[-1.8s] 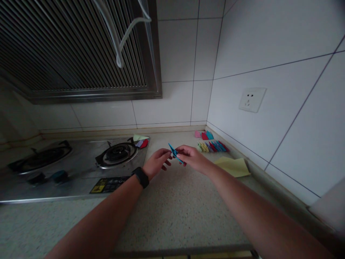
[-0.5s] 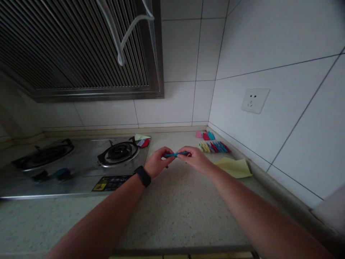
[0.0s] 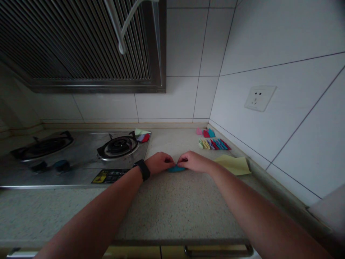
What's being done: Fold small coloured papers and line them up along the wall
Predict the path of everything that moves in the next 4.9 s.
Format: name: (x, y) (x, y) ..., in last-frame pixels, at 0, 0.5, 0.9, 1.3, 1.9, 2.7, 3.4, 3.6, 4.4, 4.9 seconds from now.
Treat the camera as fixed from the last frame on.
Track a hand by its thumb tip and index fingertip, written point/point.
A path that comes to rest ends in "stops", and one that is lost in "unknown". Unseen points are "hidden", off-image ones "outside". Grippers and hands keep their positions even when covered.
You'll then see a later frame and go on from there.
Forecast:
left hand: (175, 164)/(174, 167) (175, 168)/(174, 169) (175, 168)/(175, 169) (173, 169)/(175, 170) (172, 171)/(174, 170) (169, 168)/(172, 169) (170, 169)/(172, 170) (173, 168)/(174, 168) stops
right hand: (178, 165)/(178, 166) (180, 168)/(178, 169) (183, 168)/(181, 168) (186, 167)/(181, 169) (186, 167)/(181, 168) (186, 167)/(182, 169) (187, 168)/(182, 170) (186, 167)/(181, 168) (181, 169)/(178, 168) (181, 170)/(180, 171)

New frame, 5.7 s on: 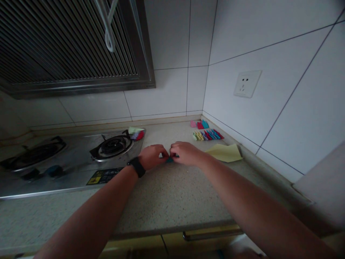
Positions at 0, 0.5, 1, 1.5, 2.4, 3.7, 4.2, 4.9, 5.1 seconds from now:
blue folded paper: (170, 160) (166, 156) (168, 153) (168, 154) (168, 155) (168, 156) (168, 154) (165, 149) (164, 150)
left hand: (167, 158)/(168, 158) (166, 158)/(167, 158) (164, 153)/(165, 149) (165, 156)/(166, 154) (166, 157)/(167, 157) (165, 155)/(165, 154) (166, 156)/(167, 153) (165, 151)/(167, 151) (164, 151)/(168, 150)
right hand: (175, 158)/(174, 159) (172, 159)/(172, 157) (173, 153)/(170, 149) (173, 156)/(171, 154) (174, 157)/(173, 156) (172, 156)/(172, 156) (173, 155)/(171, 154) (170, 150)/(169, 150) (170, 150)/(169, 150)

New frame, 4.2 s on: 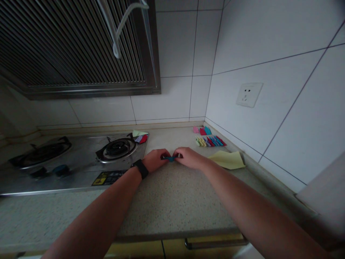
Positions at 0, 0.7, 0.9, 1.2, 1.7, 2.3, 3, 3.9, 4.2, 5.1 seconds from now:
blue folded paper: (171, 159) (168, 154) (168, 154) (169, 155) (170, 156) (171, 150) (169, 146) (170, 142) stops
left hand: (169, 160)/(170, 158) (168, 156)/(170, 155) (168, 155)/(171, 154) (166, 156)/(173, 155) (166, 157)/(173, 154) (170, 152)/(168, 152) (167, 148)/(165, 147) (168, 146)/(166, 145) (169, 147)/(167, 146) (168, 148)/(169, 144)
right hand: (176, 160)/(174, 159) (174, 154)/(173, 154) (174, 155)/(172, 155) (174, 154)/(173, 156) (176, 157)/(173, 154) (175, 153)/(176, 151) (173, 150)/(174, 149) (173, 146)/(175, 146) stops

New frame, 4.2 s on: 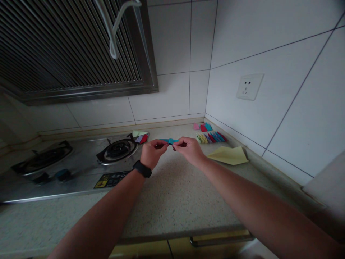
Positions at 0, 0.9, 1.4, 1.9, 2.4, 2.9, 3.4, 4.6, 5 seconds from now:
left hand: (169, 145)/(168, 145) (169, 146)/(169, 143) (167, 145)/(169, 142) (167, 145)/(169, 144) (168, 144)/(168, 140) (165, 143)/(163, 135) (162, 140)/(164, 139) (161, 142)/(162, 139) (162, 144)/(162, 141)
right hand: (174, 146)/(174, 146) (174, 146)/(174, 144) (173, 147)/(172, 143) (172, 146)/(171, 144) (173, 144)/(172, 142) (174, 144)/(175, 139) (176, 142)/(173, 144) (177, 144)/(178, 149) (179, 146)/(178, 146)

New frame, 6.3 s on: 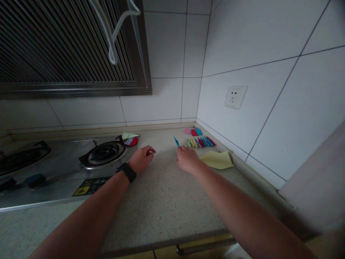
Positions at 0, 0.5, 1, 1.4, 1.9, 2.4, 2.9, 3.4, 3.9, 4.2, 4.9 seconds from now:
blue folded paper: (177, 142) (184, 142) (185, 143) stops
red folded paper: (134, 142) (134, 142) (134, 142) (134, 142) (134, 142) (134, 142) (134, 142) (134, 142) (136, 141) (138, 141) (144, 145)
left hand: (154, 154)/(155, 153) (160, 162)/(160, 164) (160, 164)/(161, 166) (160, 165)/(161, 166) (160, 165)/(161, 166) (160, 165)/(161, 166) (160, 165)/(161, 166) (147, 152)/(145, 147) unknown
right hand: (179, 158)/(178, 151) (186, 153)/(184, 148) (186, 155)/(185, 150) (184, 156)/(185, 152) (183, 156)/(186, 151) (184, 155)/(187, 151) (174, 157)/(172, 153) (166, 169)/(160, 162) stops

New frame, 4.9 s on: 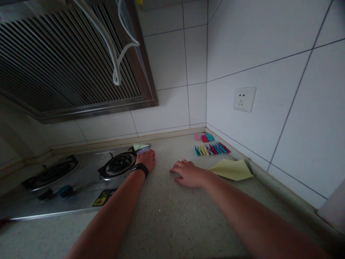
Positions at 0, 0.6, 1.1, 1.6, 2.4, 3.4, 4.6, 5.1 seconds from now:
red folded paper: (153, 155) (165, 162) (165, 162) (169, 163) (171, 164) (169, 169) (168, 162) (169, 163)
left hand: (155, 158)/(155, 154) (166, 167)/(164, 161) (167, 165)/(168, 162) (169, 165)/(173, 162) (169, 166)/(170, 158) (172, 166)/(172, 164) (172, 163)/(173, 163) (174, 165)/(174, 167)
right hand: (176, 181)/(171, 173) (179, 173)/(174, 166) (181, 167)/(176, 160) (179, 161)/(177, 158) (179, 163)/(177, 161) (176, 168)/(174, 167) (176, 162)/(175, 163) (177, 164)/(178, 165)

